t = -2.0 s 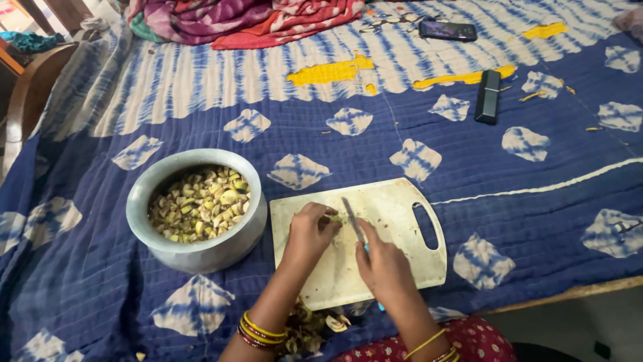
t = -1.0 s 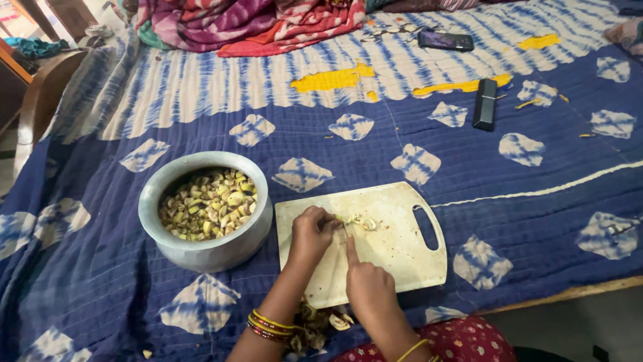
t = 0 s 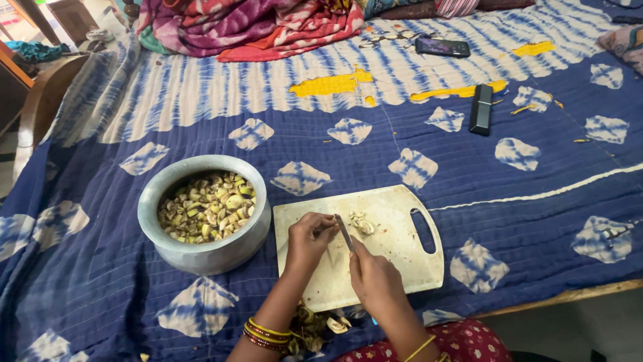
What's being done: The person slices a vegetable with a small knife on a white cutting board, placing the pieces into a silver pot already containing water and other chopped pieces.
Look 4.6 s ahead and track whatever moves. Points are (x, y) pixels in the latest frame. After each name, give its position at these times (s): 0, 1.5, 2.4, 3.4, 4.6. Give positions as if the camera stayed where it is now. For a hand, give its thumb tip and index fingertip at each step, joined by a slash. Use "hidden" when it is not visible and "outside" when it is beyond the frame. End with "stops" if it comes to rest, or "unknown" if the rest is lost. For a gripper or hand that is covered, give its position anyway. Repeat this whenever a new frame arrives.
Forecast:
right hand: (351, 256)/(352, 240) (351, 262)/(355, 231) (352, 273)/(347, 233) (351, 264)/(350, 229) (350, 264)/(353, 232)

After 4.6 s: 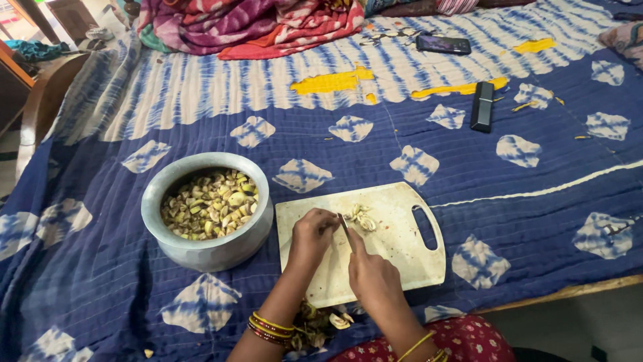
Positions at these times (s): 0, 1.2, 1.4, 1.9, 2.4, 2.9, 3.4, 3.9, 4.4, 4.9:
small knife with blue handle: (356, 252) (394, 241) (391, 238) (394, 237) (387, 242) (363, 247) (359, 247) (378, 261) (393, 242) (399, 235)
left hand: (335, 225)/(336, 219) (358, 229)/(349, 210) (352, 223)/(349, 216) (352, 221)/(350, 218) (357, 216)/(349, 212) (344, 222)/(342, 218) (341, 221)/(341, 219) (343, 220)/(341, 215) (333, 228)/(333, 223) (366, 237)/(371, 220)
right hand: (352, 260)/(354, 228) (386, 236)/(391, 208) (385, 233)/(387, 207) (387, 233)/(392, 206) (381, 237)/(384, 212) (359, 248)/(360, 221) (355, 242)/(353, 217) (374, 259)/(370, 234) (386, 238)/(387, 211) (392, 232)/(395, 206)

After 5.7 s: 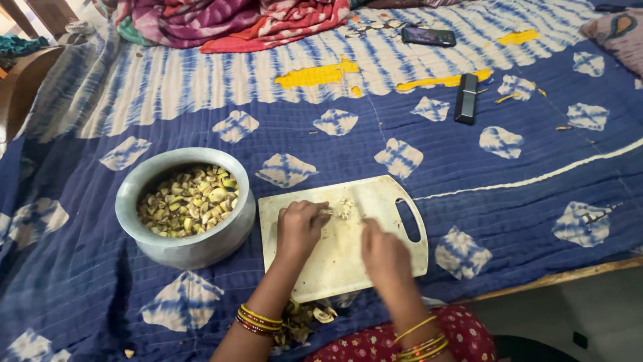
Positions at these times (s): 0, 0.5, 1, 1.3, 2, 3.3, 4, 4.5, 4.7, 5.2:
small knife with blue handle: (372, 242) (346, 242) (344, 241) (342, 237) (348, 245) (371, 239) (330, 235) (356, 226) (353, 233) (344, 239)
bunch of chopped vegetable bits: (343, 210) (337, 212) (336, 209) (338, 208) (339, 210) (339, 213) (301, 220) hidden hidden hidden
left hand: (328, 218)/(327, 207) (328, 219)/(325, 214) (328, 213)/(324, 210) (326, 214)/(324, 212) (324, 216)/(324, 210) (320, 209)/(322, 200) (277, 196)/(279, 190) (320, 212)/(316, 210) (326, 217)/(326, 212) (322, 218)/(322, 214)
right hand: (366, 228)/(366, 220) (341, 243)/(341, 215) (340, 243)/(341, 212) (342, 242)/(339, 207) (345, 249)/(344, 220) (369, 242)/(372, 239) (328, 237)/(325, 222) (353, 223)/(357, 212) (350, 230)/(354, 216) (339, 237)/(340, 223)

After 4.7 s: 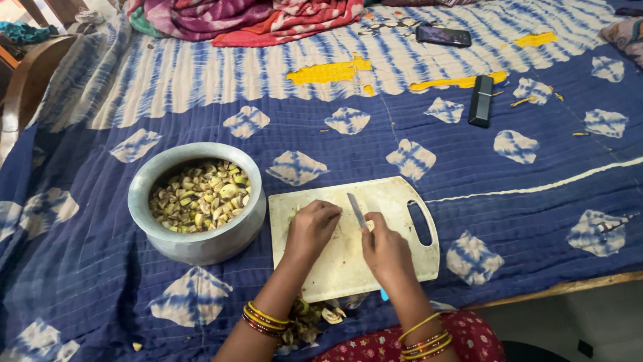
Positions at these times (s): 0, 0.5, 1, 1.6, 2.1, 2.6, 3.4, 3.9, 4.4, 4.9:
small knife with blue handle: (366, 232) (356, 238) (351, 238) (351, 242) (348, 241) (350, 241) (367, 248) (351, 244) (356, 253) (413, 226)
left hand: (339, 216)/(339, 210) (334, 216)/(335, 212) (334, 218)/(336, 216) (332, 215)/(332, 213) (326, 220)/(333, 214) (334, 216)/(336, 205) (334, 218)/(335, 212) (331, 217)/(333, 214) (334, 217)/(334, 215) (362, 219)/(361, 217)
right hand: (363, 229)/(367, 215) (352, 236)/(353, 222) (345, 228)/(345, 219) (348, 243)/(348, 227) (346, 239)/(343, 216) (349, 248)/(349, 232) (359, 239)/(360, 224) (349, 241)/(347, 223) (355, 255)/(352, 238) (408, 215)/(409, 198)

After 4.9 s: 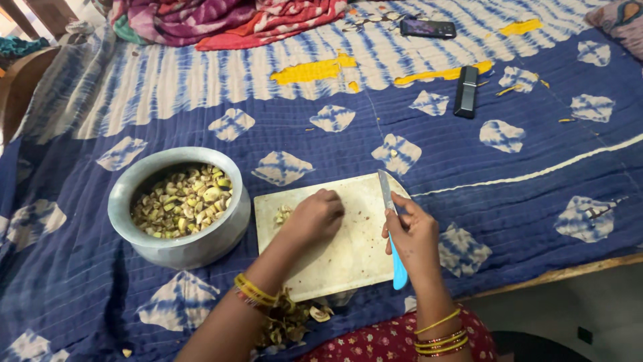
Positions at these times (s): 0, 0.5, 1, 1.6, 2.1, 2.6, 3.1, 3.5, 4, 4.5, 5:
small knife with blue handle: (393, 223) (470, 210) (452, 211) (365, 228) (346, 238) (346, 248) (384, 222) (382, 225) (378, 223) (376, 223) (371, 223)
bunch of chopped vegetable bits: (283, 215) (283, 215) (283, 215) (283, 215) (283, 215) (283, 215) (283, 215) (289, 220) (297, 227) (292, 217) (281, 184)
left hand: (341, 218)/(341, 216) (358, 167)/(365, 160) (390, 157)/(392, 154) (336, 213)/(335, 209) (321, 218)/(319, 214) (321, 217)/(319, 216) (356, 227)/(358, 221) (312, 224)/(312, 222) (305, 241)/(284, 201) (308, 218)/(299, 215) (290, 163)/(292, 177)
right hand: (386, 212)/(388, 194) (473, 194)/(478, 181) (451, 195)/(454, 182) (357, 232)/(356, 206) (343, 242)/(339, 222) (348, 255)/(343, 236) (374, 220)/(377, 199) (373, 222)/(375, 198) (368, 222)/(371, 198) (366, 222)/(370, 197) (364, 223)/(366, 197)

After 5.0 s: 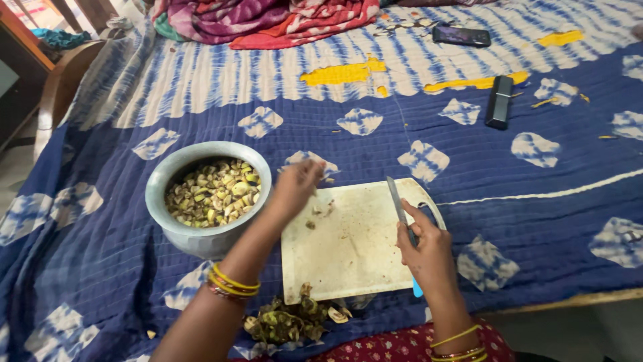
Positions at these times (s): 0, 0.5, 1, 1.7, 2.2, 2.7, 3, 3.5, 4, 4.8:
small knife with blue handle: (405, 227) (406, 228) (406, 226) (404, 229) (402, 231) (399, 230) (397, 227) (396, 231) (397, 232) (374, 238)
bunch of chopped vegetable bits: (313, 181) (222, 161) hidden hidden hidden hidden hidden hidden hidden hidden
pale yellow-green vegetable chunk: (241, 188) (241, 188) (241, 188) (241, 188) (241, 188) (238, 178) (235, 172) (230, 159) (215, 156) (347, 211)
left hand: (326, 160)/(326, 175) (229, 163)/(228, 152) (336, 242)/(321, 208) (325, 250)/(338, 242) (242, 167)/(250, 155) (248, 196)/(256, 182) (247, 210)/(257, 183) (237, 173)/(238, 153) (218, 165)/(221, 143) (350, 224)/(349, 203)
right hand: (397, 226)/(401, 200) (398, 227)/(402, 202) (398, 226)/(401, 201) (396, 228)/(401, 204) (394, 230)/(397, 204) (392, 230)/(395, 205) (391, 227)/(394, 202) (390, 229)/(393, 205) (390, 229)/(394, 204) (368, 246)/(370, 220)

